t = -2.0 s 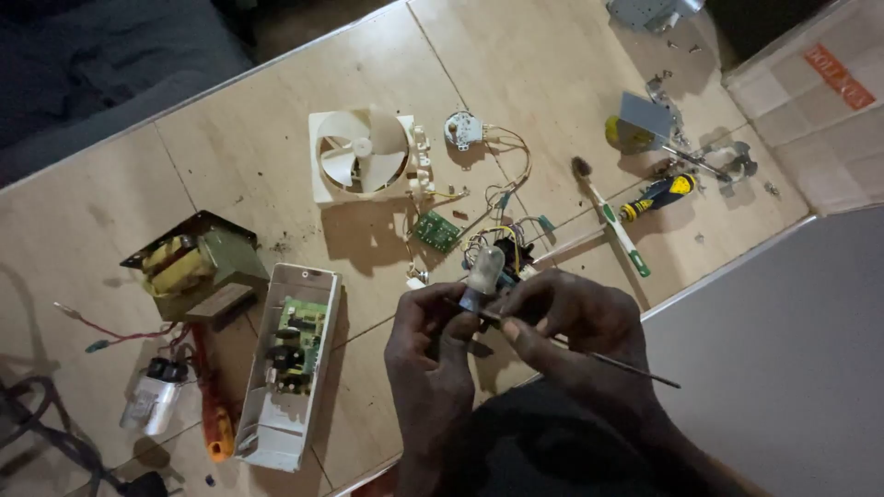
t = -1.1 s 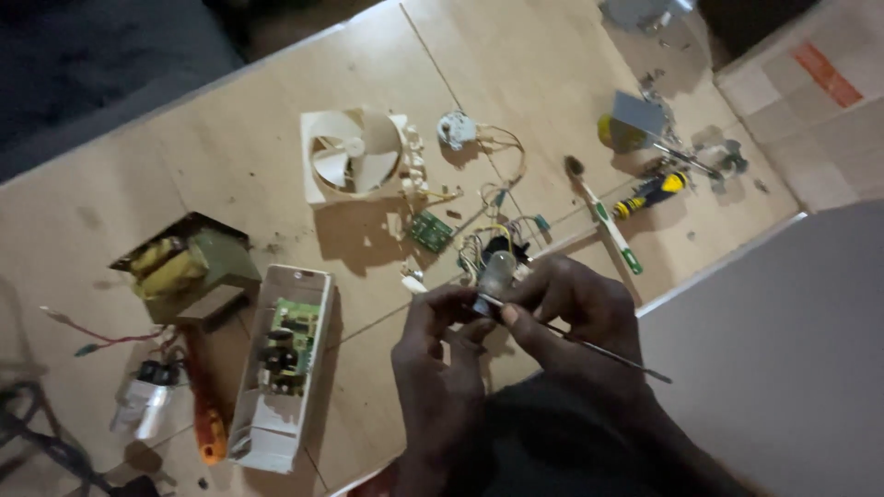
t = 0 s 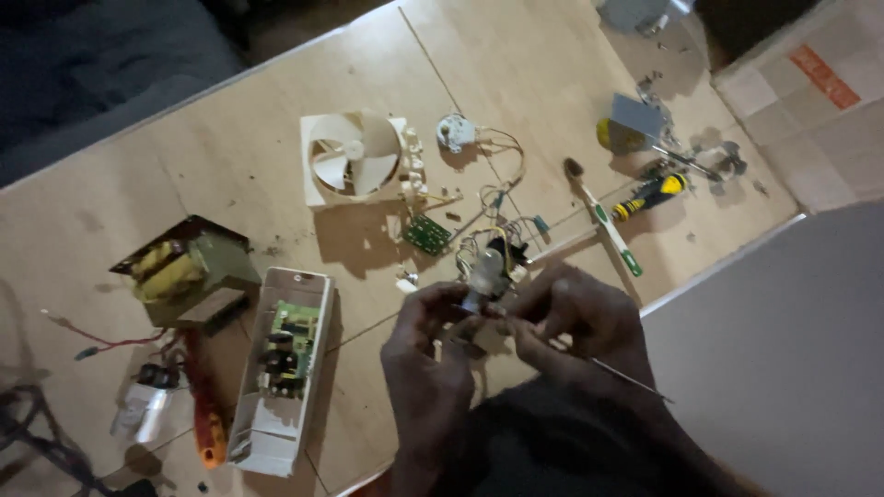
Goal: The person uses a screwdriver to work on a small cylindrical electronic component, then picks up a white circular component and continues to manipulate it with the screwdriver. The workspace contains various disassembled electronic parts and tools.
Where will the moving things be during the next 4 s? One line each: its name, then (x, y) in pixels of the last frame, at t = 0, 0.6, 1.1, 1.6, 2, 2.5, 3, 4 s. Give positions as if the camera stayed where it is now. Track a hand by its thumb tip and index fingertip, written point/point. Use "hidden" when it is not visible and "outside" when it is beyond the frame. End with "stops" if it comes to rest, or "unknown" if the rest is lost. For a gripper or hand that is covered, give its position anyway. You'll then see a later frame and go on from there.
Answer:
small glass bulb in black socket: (483, 279) (481, 291) (482, 299) (483, 296) (482, 293) (490, 294) (497, 293) (498, 290)
thin metal screwdriver shaft: (583, 356) (613, 320) (601, 332) (593, 338) (596, 335) (594, 344) (600, 338) (604, 346)
left hand: (460, 331)/(464, 291) (479, 308)/(471, 290) (496, 310)/(475, 296) (500, 313)/(475, 292) (489, 310)/(470, 289) (491, 317)/(477, 294) (504, 319)/(485, 292) (503, 313)/(480, 302)
right hand: (510, 330)/(557, 352) (540, 305)/(532, 295) (517, 317)/(534, 309) (510, 314)/(533, 317) (516, 305)/(539, 312) (513, 324)/(536, 329) (516, 314)/(538, 319) (522, 314)/(543, 319)

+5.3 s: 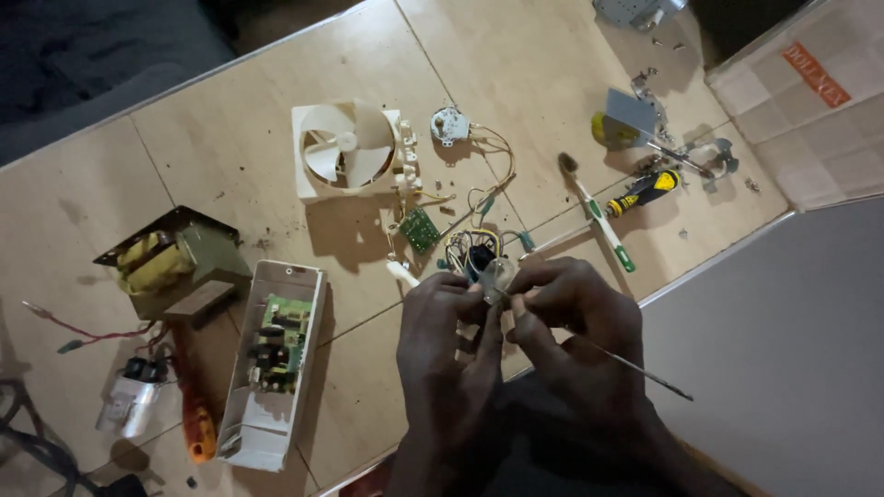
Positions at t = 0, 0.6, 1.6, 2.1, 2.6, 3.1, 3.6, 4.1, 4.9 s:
thin metal screwdriver shaft: (597, 347) (600, 346) (589, 341) (591, 343) (584, 347) (630, 321) (598, 335) (606, 328) (612, 319)
left hand: (500, 306)/(481, 303) (502, 305)/(486, 309) (493, 302)/(485, 311) (486, 303)/(477, 315) (492, 303)/(469, 290) (490, 299)/(469, 261) (493, 297)/(477, 270) (492, 302)/(474, 271) (490, 302)/(472, 276)
right hand: (516, 310)/(531, 310) (512, 314)/(535, 316) (504, 320)/(527, 314) (503, 324)/(526, 320) (500, 313)/(517, 312) (542, 287)/(547, 270) (518, 307)/(512, 293) (521, 290)/(513, 288) (527, 273)/(513, 288)

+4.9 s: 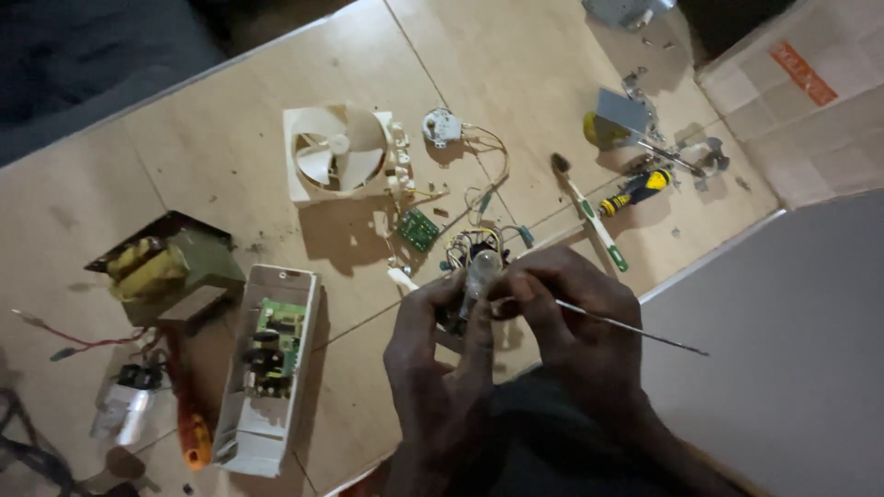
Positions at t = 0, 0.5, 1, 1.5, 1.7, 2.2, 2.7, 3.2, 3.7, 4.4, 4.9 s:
small glass bulb in black socket: (481, 277) (479, 279) (465, 301) (461, 301) (461, 303) (470, 308) (464, 307) (466, 301) stops
thin metal screwdriver shaft: (599, 319) (603, 312) (594, 287) (595, 306) (595, 316) (600, 320) (594, 316) (592, 313) (595, 313) (599, 308) (603, 310)
left hand: (479, 303)/(462, 278) (483, 305)/(464, 278) (470, 305)/(459, 263) (471, 312)/(471, 276) (464, 308)/(475, 282) (478, 314)/(478, 289) (471, 313)/(472, 288) (472, 309)/(474, 282) (472, 310)/(476, 284) stops
right hand: (515, 274)/(502, 289) (522, 264)/(510, 277) (523, 276)/(517, 280) (506, 305)/(534, 297) (506, 315)/(536, 304) (499, 311)/(535, 316) (495, 321)/(539, 325) (491, 306)/(532, 313) (498, 316)/(535, 320) (503, 305)/(534, 312) (499, 308)/(536, 308)

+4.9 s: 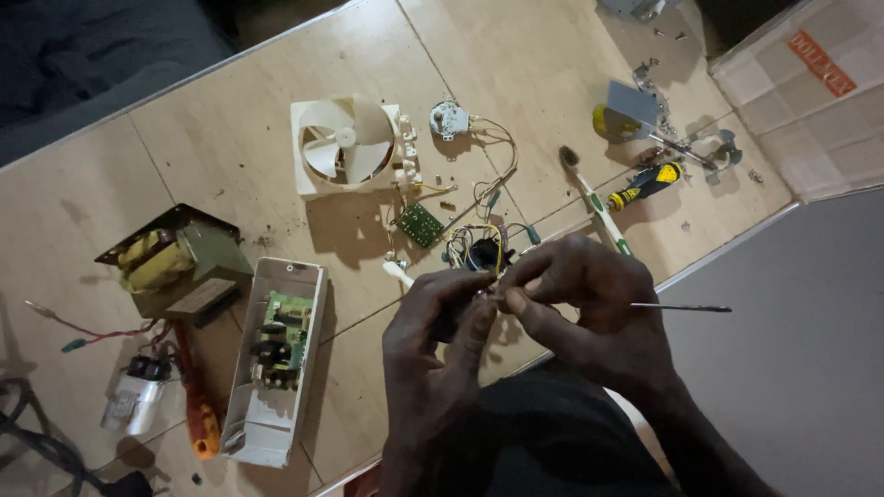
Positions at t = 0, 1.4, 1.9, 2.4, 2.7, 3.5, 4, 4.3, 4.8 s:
small glass bulb in black socket: (479, 298) (470, 303) (472, 303) (464, 305) (462, 297) (448, 324) (429, 326) (429, 290) (460, 290)
thin metal screwdriver shaft: (612, 305) (614, 305) (608, 307) (553, 272) hidden hidden hidden hidden hidden
green and white toothbrush: (598, 204) (598, 204) (598, 204) (598, 204) (598, 204) (588, 200) (576, 221) (548, 238) (501, 292)
left hand: (489, 302)/(488, 279) (487, 306)/(487, 279) (486, 306)/(486, 282) (486, 323)/(473, 272) (476, 310)/(470, 274) (417, 281)/(468, 301) (419, 278)/(443, 310) (407, 280)/(438, 260) (501, 321)/(468, 242)
right hand: (506, 302)/(544, 303) (511, 306)/(552, 310) (505, 307)/(541, 311) (543, 278)/(559, 280) (526, 287)/(540, 290) (602, 226)/(611, 213) (592, 249)/(594, 234) (570, 268)/(568, 238) (547, 305)/(525, 298)

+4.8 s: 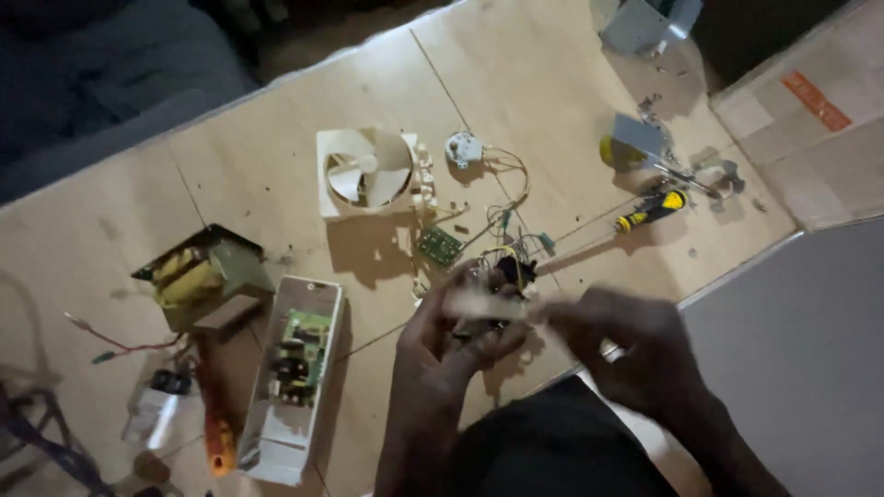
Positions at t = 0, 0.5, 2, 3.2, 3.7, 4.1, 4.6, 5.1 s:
small glass bulb in black socket: (471, 306) (485, 300) (429, 290) (415, 339) stops
thin metal screwdriver shaft: hidden hidden hidden (633, 201) (578, 156) (556, 171) (575, 177) (592, 191)
green and white toothbrush: (511, 308) (589, 223) (588, 216) stops
small white plastic connector: hidden hidden (489, 265) (480, 271) (479, 232) (483, 228) (491, 236) (501, 240)
wire harness with black switch block: (508, 272) (508, 272) (508, 272) (543, 206) (520, 200) (500, 199) (505, 207) (486, 185)
left hand: (510, 336)/(478, 262) (496, 343)/(478, 267) (427, 304)/(435, 261) (482, 273)/(475, 255) (484, 236)/(479, 220) (488, 233)/(478, 222) (484, 254)/(488, 224) (503, 253)/(491, 242)
right hand: (554, 323)/(533, 315) (609, 247)/(607, 224) (564, 300)/(521, 289) (632, 213)/(601, 199) (576, 158)/(564, 179) (520, 202)/(532, 185) (531, 210)/(542, 196) (548, 225)/(558, 208)

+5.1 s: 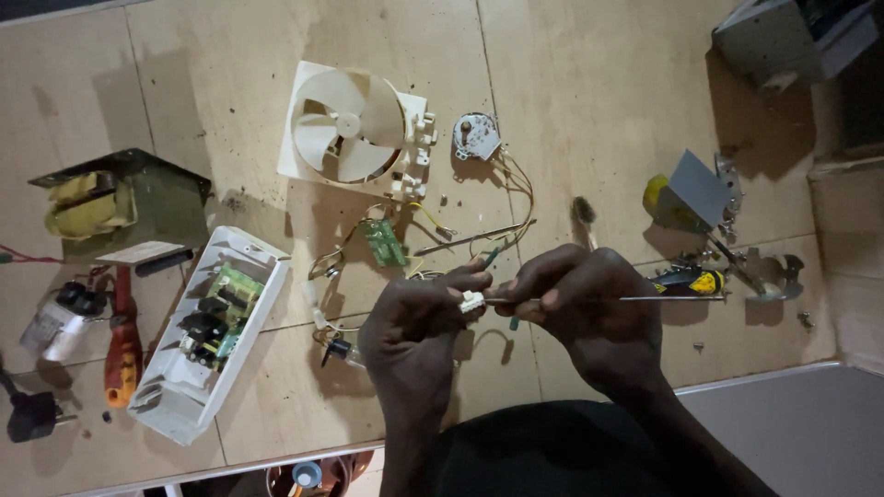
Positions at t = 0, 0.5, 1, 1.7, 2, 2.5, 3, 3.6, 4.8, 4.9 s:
thin metal screwdriver shaft: (602, 300) (598, 312) (576, 350) (588, 343) (570, 335) (550, 349) (540, 327) (541, 320) (574, 375) (573, 373)
small white plastic connector: (471, 301) (480, 308) (470, 316) (456, 334) (450, 347) (443, 340) (449, 344) (459, 347) (471, 345) (471, 343)
wire harness with black switch block: (439, 279) (427, 282) (441, 279) (451, 293) (449, 305) (449, 299) (442, 303) stops
left hand: (471, 313)/(455, 304) (472, 312)/(464, 318) (483, 320)/(449, 291) (465, 342)/(440, 295) (448, 358)/(438, 295) (441, 349)/(432, 297) (449, 352)/(449, 303) (453, 350)/(472, 304) (476, 353)/(463, 316) (478, 351)/(461, 310)
right hand: (529, 316)/(549, 305) (516, 320)/(538, 317) (508, 349)/(527, 347) (516, 346)/(548, 343) (508, 340)/(539, 341) (484, 355)/(507, 352) (485, 342)/(520, 337) (490, 334)/(526, 327) (507, 375)/(529, 374) (506, 372)/(530, 369)

